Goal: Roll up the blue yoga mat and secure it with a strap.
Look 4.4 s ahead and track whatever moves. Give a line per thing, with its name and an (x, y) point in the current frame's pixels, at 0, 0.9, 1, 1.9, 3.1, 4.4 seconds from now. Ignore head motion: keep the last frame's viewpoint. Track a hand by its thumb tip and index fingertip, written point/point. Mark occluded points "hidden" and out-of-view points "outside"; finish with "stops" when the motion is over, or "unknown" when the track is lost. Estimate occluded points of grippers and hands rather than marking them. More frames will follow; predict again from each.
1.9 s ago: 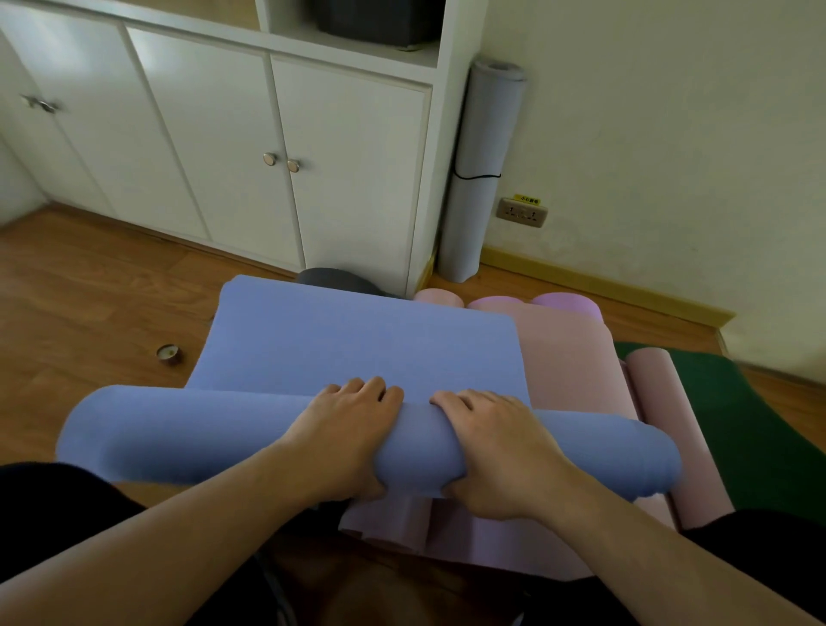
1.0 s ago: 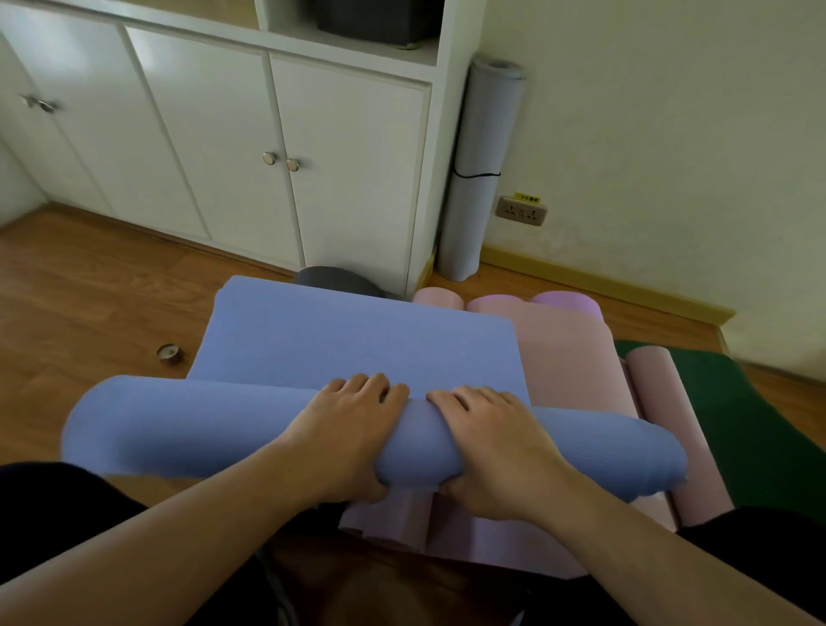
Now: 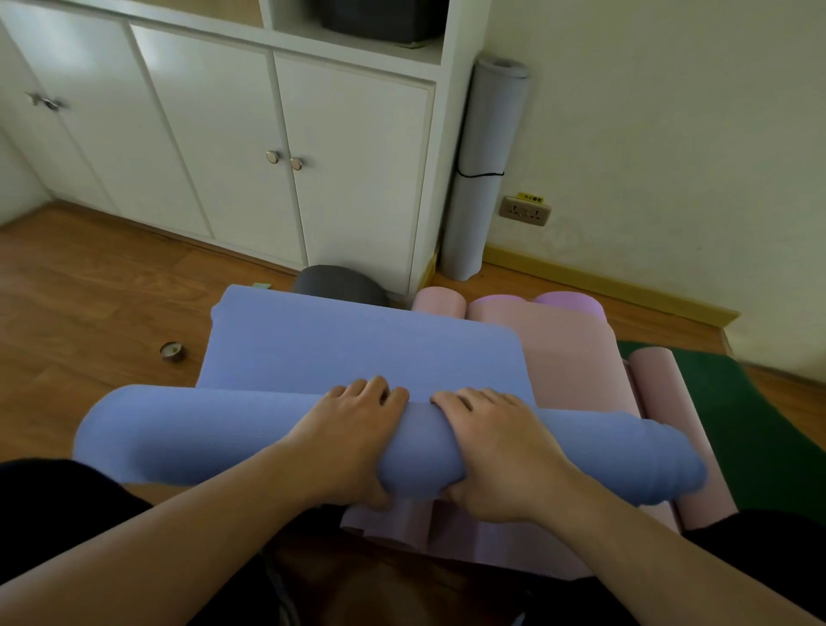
left hand: (391, 493)/(402, 408) (396, 483)/(400, 406) (396, 483)/(406, 398) (397, 487)/(405, 406) (398, 487)/(417, 389) (388, 483)/(397, 394)
right hand: (438, 486)/(433, 407) (442, 485)/(430, 401) (442, 482)/(435, 404) (437, 487)/(427, 403) (433, 482)/(429, 396) (431, 490)/(424, 388)

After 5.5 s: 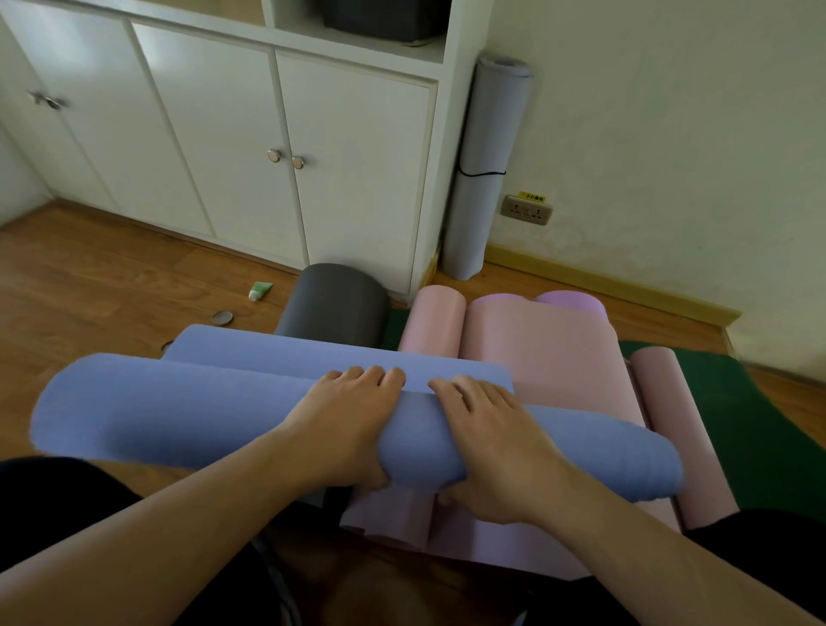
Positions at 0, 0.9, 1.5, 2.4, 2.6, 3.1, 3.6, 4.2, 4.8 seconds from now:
left hand: (394, 473)/(405, 382) (393, 490)/(411, 391) (398, 479)/(413, 387) (400, 483)/(414, 381) (398, 474)/(408, 383) (397, 465)/(409, 376) (408, 455)/(415, 367) (400, 463)/(414, 373) (397, 472)/(411, 373)
right hand: (436, 488)/(431, 379) (432, 486)/(425, 389) (435, 487)/(427, 390) (432, 481)/(425, 387) (432, 487)/(425, 377) (435, 477)/(431, 379) (434, 472)/(435, 374) (432, 478)/(429, 375) (442, 483)/(435, 375)

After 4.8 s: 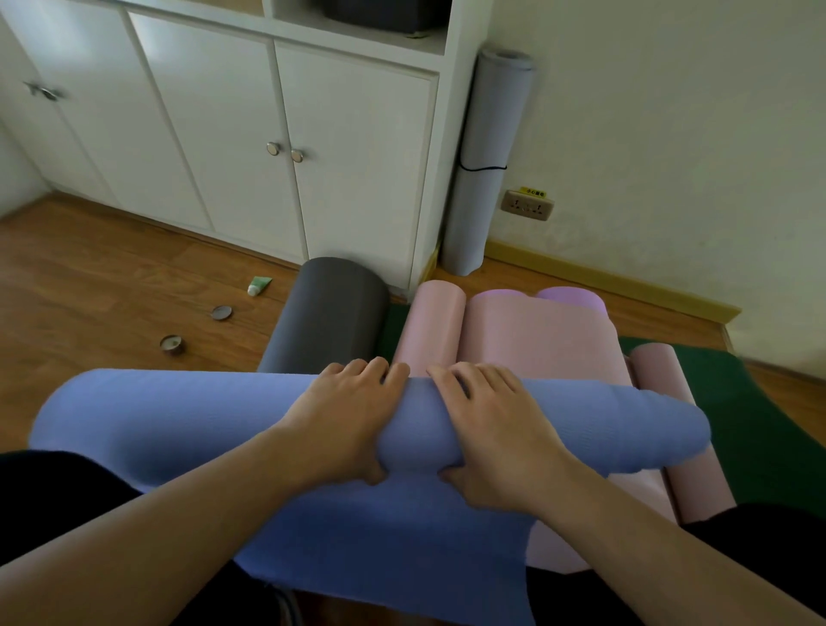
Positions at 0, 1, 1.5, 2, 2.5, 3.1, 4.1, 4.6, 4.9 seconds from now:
left hand: (397, 466)/(411, 368) (400, 470)/(415, 360) (394, 457)/(409, 357) (406, 482)/(423, 375) (404, 458)/(421, 367) (409, 480)/(406, 390) (409, 465)/(421, 363) (402, 455)/(419, 357) (404, 461)/(409, 335)
right hand: (442, 478)/(434, 369) (461, 464)/(443, 369) (459, 470)/(435, 365) (456, 459)/(437, 370) (463, 468)/(445, 372) (464, 477)/(428, 379) (459, 464)/(441, 371) (465, 479)/(447, 362) (469, 454)/(455, 361)

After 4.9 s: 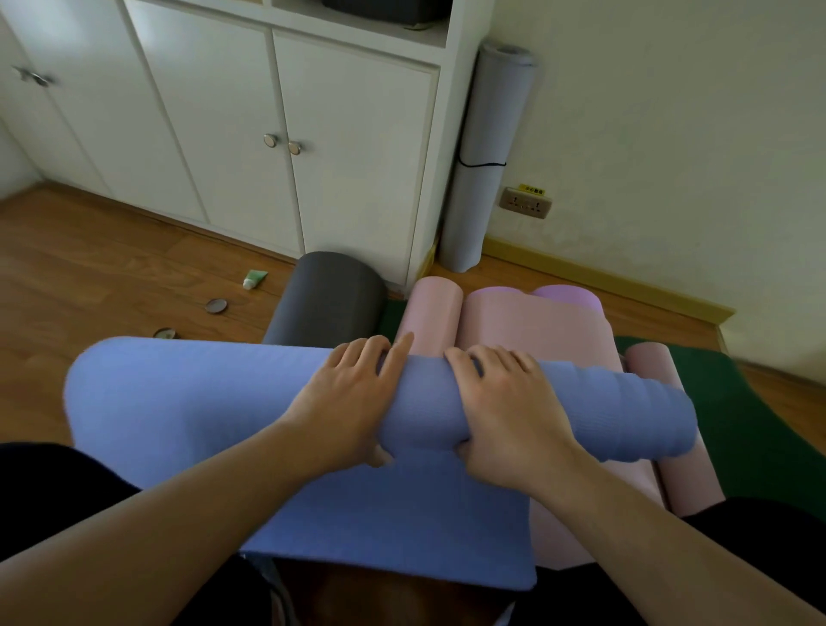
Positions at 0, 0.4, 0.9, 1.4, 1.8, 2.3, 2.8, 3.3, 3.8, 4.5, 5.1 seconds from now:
blue yoga mat: (390, 419) (387, 412) (395, 423) (397, 427) (399, 413) (431, 305) (530, 145) (516, 331) (518, 447) (410, 577) (372, 593)
left hand: (400, 457)/(406, 331) (400, 439)/(410, 345) (399, 464)/(417, 362) (409, 472)/(423, 346) (408, 440)/(415, 348) (437, 346)/(403, 244) (556, 243)/(465, 150) (509, 424)/(528, 244) (515, 586)/(566, 419) (478, 564)/(444, 401) (460, 560)/(435, 375)
right hand: (465, 450)/(452, 358) (473, 459)/(457, 344) (454, 450)/(449, 352) (467, 453)/(440, 349) (464, 444)/(442, 352) (459, 345)/(477, 350) (480, 217)/(576, 118) (462, 472)/(526, 316) (536, 592)/(521, 391) (446, 234)/(550, 324) (409, 289)/(474, 352)

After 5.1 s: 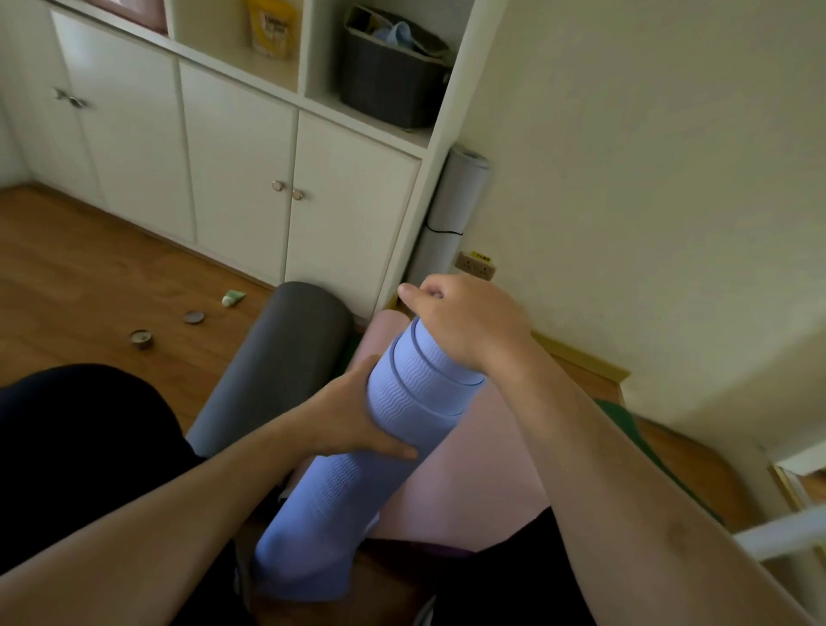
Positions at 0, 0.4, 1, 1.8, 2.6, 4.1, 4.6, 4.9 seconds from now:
blue yoga mat: (361, 467) (355, 462) (346, 462) (344, 466) (348, 451) (363, 493) (361, 495) (355, 497)
left hand: (416, 456)/(408, 351) (419, 432)/(421, 346) (408, 425)/(405, 333) (408, 419)/(407, 337) (423, 413)/(396, 318) (386, 346)/(386, 374) (402, 351)/(394, 369) (394, 350)/(391, 368)
right hand: (408, 281)/(438, 321) (398, 282)/(410, 319) (402, 211)/(405, 261) (404, 227)/(404, 255) (368, 367)/(379, 297) (411, 441)/(406, 329) (412, 323)/(404, 329) (402, 333)/(398, 338)

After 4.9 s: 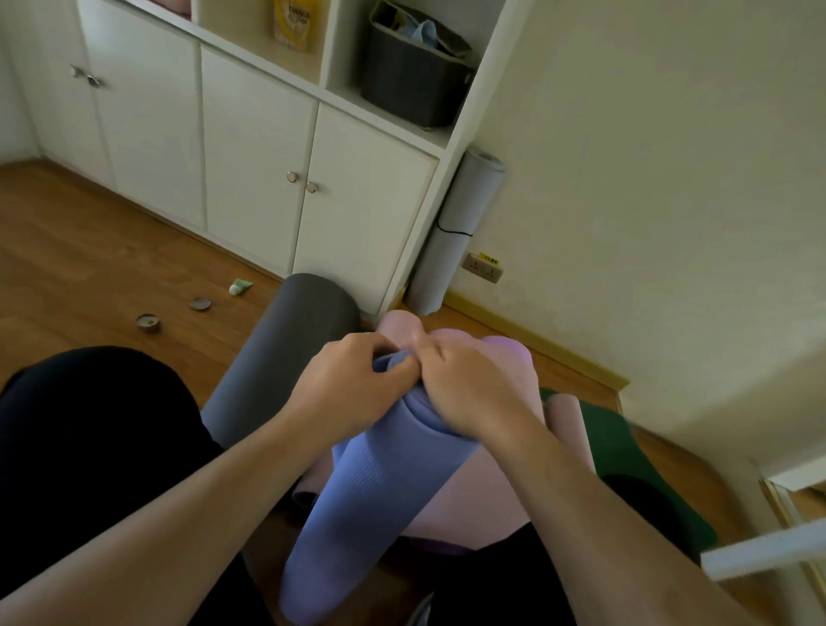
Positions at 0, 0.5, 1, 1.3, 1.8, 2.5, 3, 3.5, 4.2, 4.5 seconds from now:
blue yoga mat: (373, 492) (374, 479) (416, 469) (396, 485) (392, 494) (379, 501) (374, 509) (378, 501) (645, 424) (690, 402)
left hand: (417, 349)/(412, 367) (399, 337)/(410, 370) (411, 350)/(392, 387) (410, 371)/(393, 408) (468, 471)/(413, 363) (457, 471)/(407, 361) (454, 474)/(405, 361) (455, 475)/(410, 359) (716, 476)/(695, 311) (804, 505)/(821, 382)
right hand: (425, 332)/(418, 337) (395, 438)/(412, 382) (470, 429)/(467, 376) (450, 438)/(454, 386) (438, 407)/(446, 375) (415, 348)/(407, 335) (387, 308)/(386, 330) (379, 361)/(399, 364) (696, 354)/(694, 315) outside

